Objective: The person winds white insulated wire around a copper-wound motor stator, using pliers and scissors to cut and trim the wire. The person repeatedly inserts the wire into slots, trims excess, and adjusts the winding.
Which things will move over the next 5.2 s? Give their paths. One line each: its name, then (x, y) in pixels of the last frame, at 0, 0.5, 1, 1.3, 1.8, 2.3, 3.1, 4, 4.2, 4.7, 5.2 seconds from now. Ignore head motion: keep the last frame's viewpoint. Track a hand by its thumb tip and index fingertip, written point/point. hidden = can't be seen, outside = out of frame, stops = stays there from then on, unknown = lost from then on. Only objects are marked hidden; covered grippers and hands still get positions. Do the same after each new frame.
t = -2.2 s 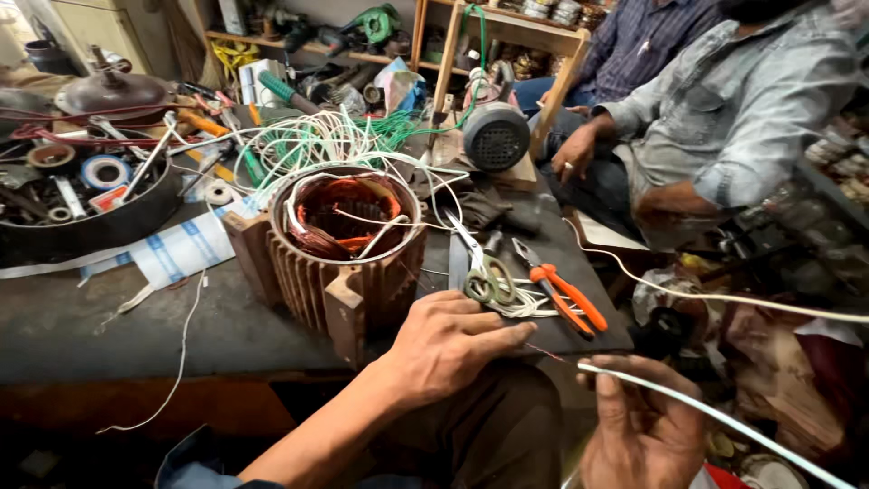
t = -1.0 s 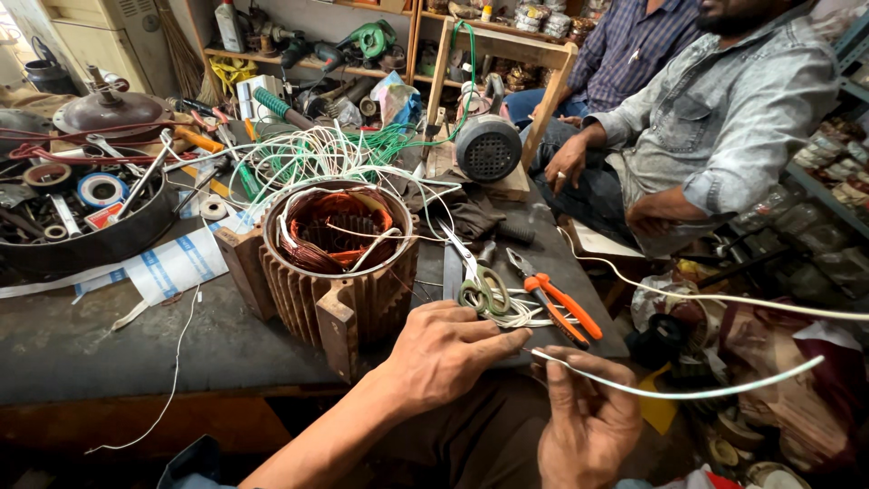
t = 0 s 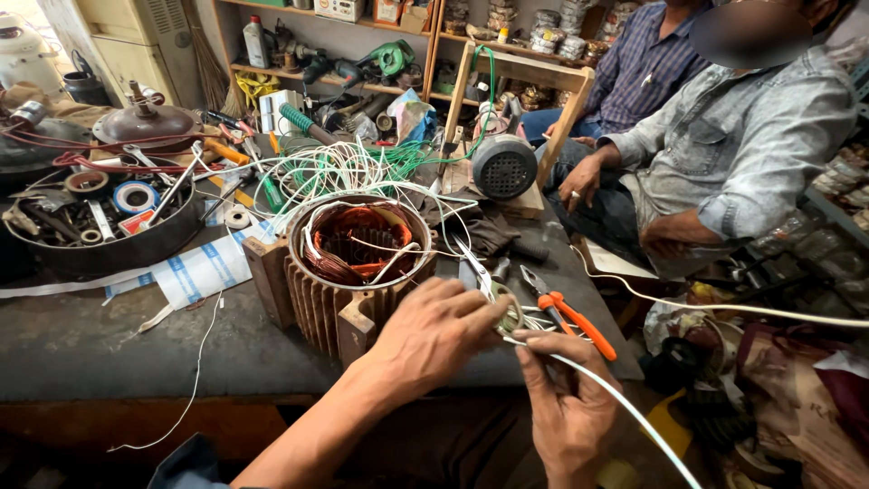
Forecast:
white insulating sleeve: (625, 402) (630, 370) (570, 303) (561, 298) (478, 268) (470, 250) (434, 202) (423, 204) (421, 207) (419, 216) (422, 246)
left hand: (490, 340)/(504, 299) (462, 319)/(471, 310) (425, 294)/(430, 293) (418, 287)/(414, 276) (389, 267)/(401, 220) (366, 259)/(374, 205) (369, 254)/(373, 213) (371, 256)/(372, 217) (370, 256)/(372, 216) (377, 253)/(377, 211) (394, 309)/(334, 228)
right hand: (522, 354)/(534, 342) (488, 324)/(494, 315) (453, 292)/(456, 280) (453, 297)/(456, 282) (416, 276)/(416, 263) (404, 270)/(398, 261) (411, 258)/(411, 249) (405, 257)/(408, 245) (399, 266)/(400, 251) (397, 267)/(404, 256) (464, 243)/(461, 230)

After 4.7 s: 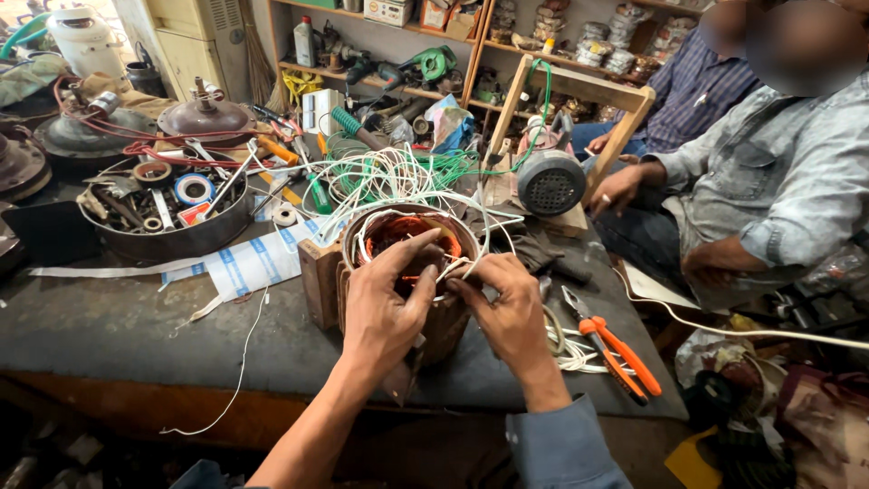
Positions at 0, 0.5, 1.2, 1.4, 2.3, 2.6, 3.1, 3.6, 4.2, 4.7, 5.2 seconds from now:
white insulating sleeve: (485, 238) (478, 265) (470, 279) (471, 273) (434, 240) stops
left hand: (432, 269)/(436, 226) (444, 327)/(395, 242) (422, 341)/(376, 241) (423, 334)/(360, 240) (366, 332)/(323, 218) (372, 331)/(312, 225) (495, 314)/(509, 234) (511, 303)/(533, 229) (505, 295)/(527, 227) (503, 292)/(520, 219) (506, 290)/(502, 196)
right hand: (449, 284)/(456, 273) (515, 262)/(513, 248) (487, 221)/(497, 186) (475, 213)/(478, 175) (489, 303)/(496, 289) (525, 296)/(518, 289) (525, 309)/(524, 295) (538, 310)/(542, 298) (546, 307)/(533, 297) (543, 294)/(559, 277) (534, 253)/(550, 240)

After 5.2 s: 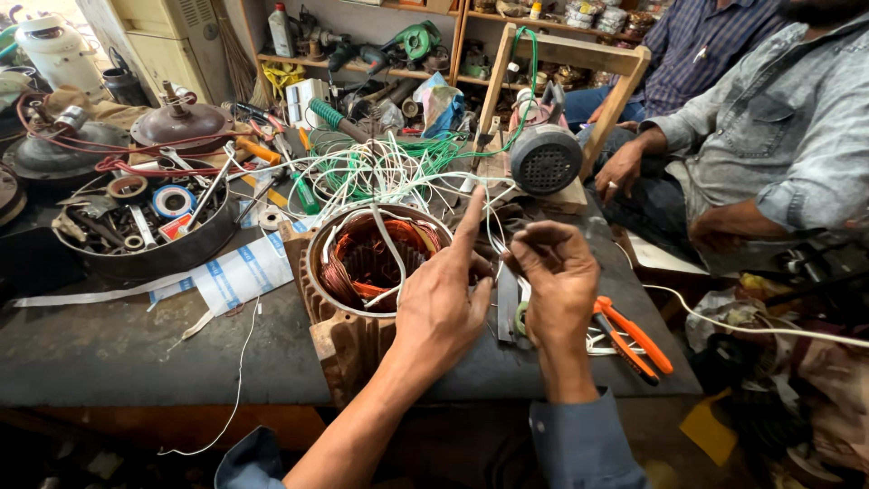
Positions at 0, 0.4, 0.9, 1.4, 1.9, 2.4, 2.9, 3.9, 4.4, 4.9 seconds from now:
dark brown rag: (509, 223) (509, 223) (509, 223) (519, 234) (524, 207) (528, 227) (466, 263) (485, 244) (589, 293) (587, 330)
left hand: (488, 286)/(473, 190) (482, 279)/(456, 183) (492, 291)/(477, 200) (476, 252)/(487, 253) (420, 222)/(447, 225) (438, 217)/(466, 221) (457, 204)/(478, 202) (455, 258)/(462, 177) (458, 268)/(470, 187) (459, 274)/(475, 196)
right hand: (516, 243)/(532, 228) (504, 323)/(521, 315) (547, 251)/(559, 241) (535, 239)/(541, 219) (572, 192)/(569, 184) (573, 196)/(570, 181) (452, 261)/(447, 240) (490, 231)/(489, 223) (665, 218)/(644, 213) (627, 300)/(621, 288)

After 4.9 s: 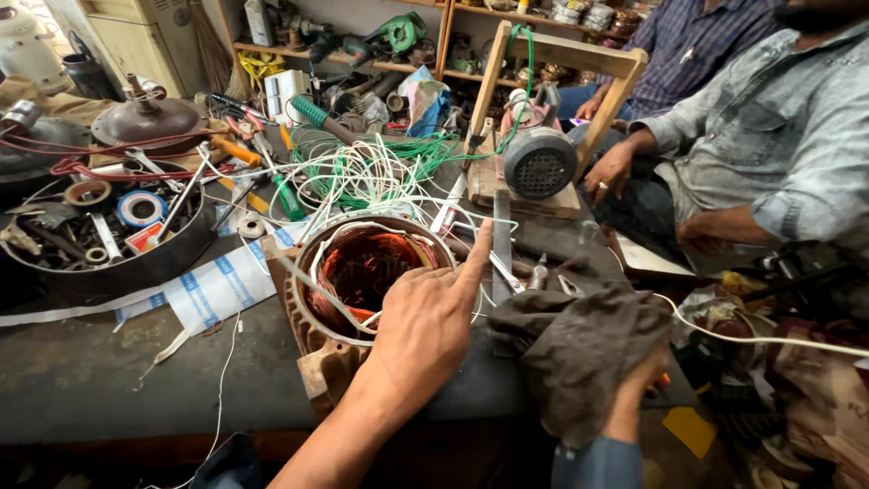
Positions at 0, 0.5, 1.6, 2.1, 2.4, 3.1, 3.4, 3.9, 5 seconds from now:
dark brown rag: (587, 346) (525, 336) (561, 421) outside (519, 346) (530, 390) (567, 455) (559, 403) (484, 260)
left hand: (461, 300)/(480, 217) (464, 302)/(484, 218) (462, 304)/(472, 238) (472, 309)/(471, 308) (473, 300)/(470, 299) (466, 308)/(468, 286) (468, 316)/(467, 294) (471, 266)/(472, 263) (476, 240)/(478, 192)
right hand: (627, 314)/(619, 301) (543, 297)/(564, 264) (614, 401)/(597, 376) (641, 431)/(635, 407) (560, 336)/(559, 306) (563, 354)/(556, 332) (594, 432)/(600, 399) (586, 368)/(606, 338) (463, 257)/(459, 233)

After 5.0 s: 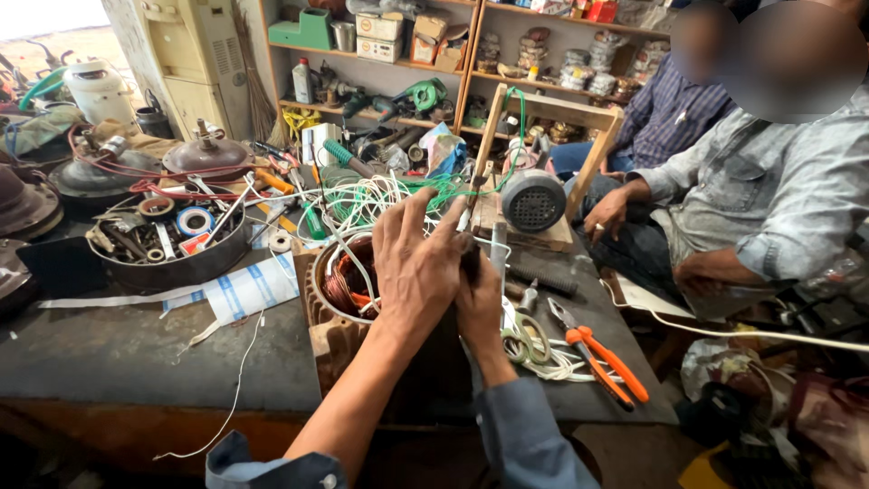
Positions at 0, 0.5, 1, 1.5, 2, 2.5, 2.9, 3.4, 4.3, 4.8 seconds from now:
dark brown rag: (470, 265) (514, 315) (580, 377) (545, 350) (476, 278) (527, 391) (539, 436) (551, 482) (488, 479) (488, 479)
left hand: (457, 240)/(458, 201) (453, 268)/(458, 214) (458, 296)/(470, 292) (465, 284)/(478, 279) (455, 286)/(450, 290) (455, 295)/(464, 298) (462, 305)/(471, 307) (503, 327)/(508, 325) (530, 369)/(533, 366) (528, 371)/(555, 374)
right hand: (453, 263)/(452, 244) (542, 283)/(549, 263) (602, 357)/(621, 334) (559, 323)/(591, 296) (480, 290)/(488, 265) (554, 335)/(535, 326) (627, 403)/(628, 394) outside/(570, 451) (585, 398)/(590, 385) (618, 407)/(607, 389)

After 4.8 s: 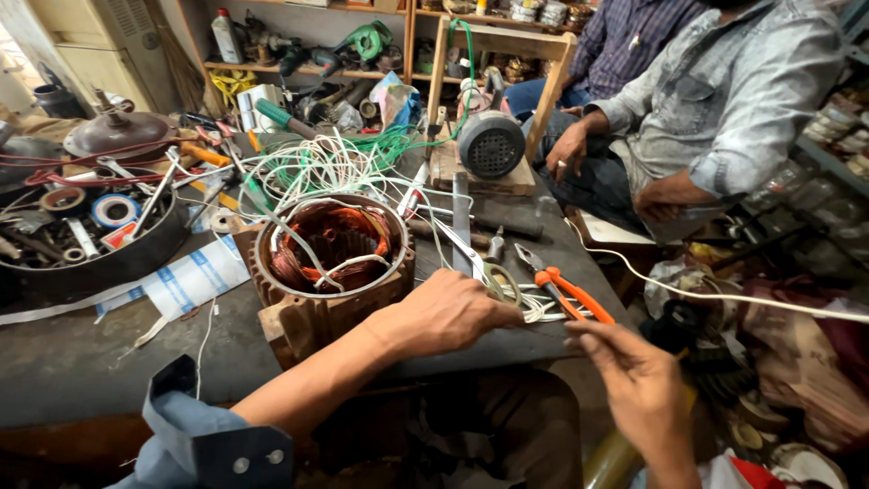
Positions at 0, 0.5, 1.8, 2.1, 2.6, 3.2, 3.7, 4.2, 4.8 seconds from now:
orange-handled pliers: (558, 285) (558, 285) (631, 387) (623, 403) (611, 418) (600, 445) (605, 426) (595, 437) (568, 471)
left hand: (494, 317)/(521, 317) (501, 321)/(514, 321) (502, 335)/(537, 337) (501, 330)/(535, 336) (497, 330)/(532, 339) (490, 339)/(522, 342) (493, 337)/(527, 344) (494, 340)/(525, 347) (489, 355)/(522, 358)
right hand: (583, 339)/(572, 324) (579, 349)/(579, 324) (625, 434)/(623, 410) (663, 465)/(642, 414) (649, 479)/(623, 426) outside/(616, 457) (625, 469)/(630, 439) outside/(614, 456) outside/(578, 474)

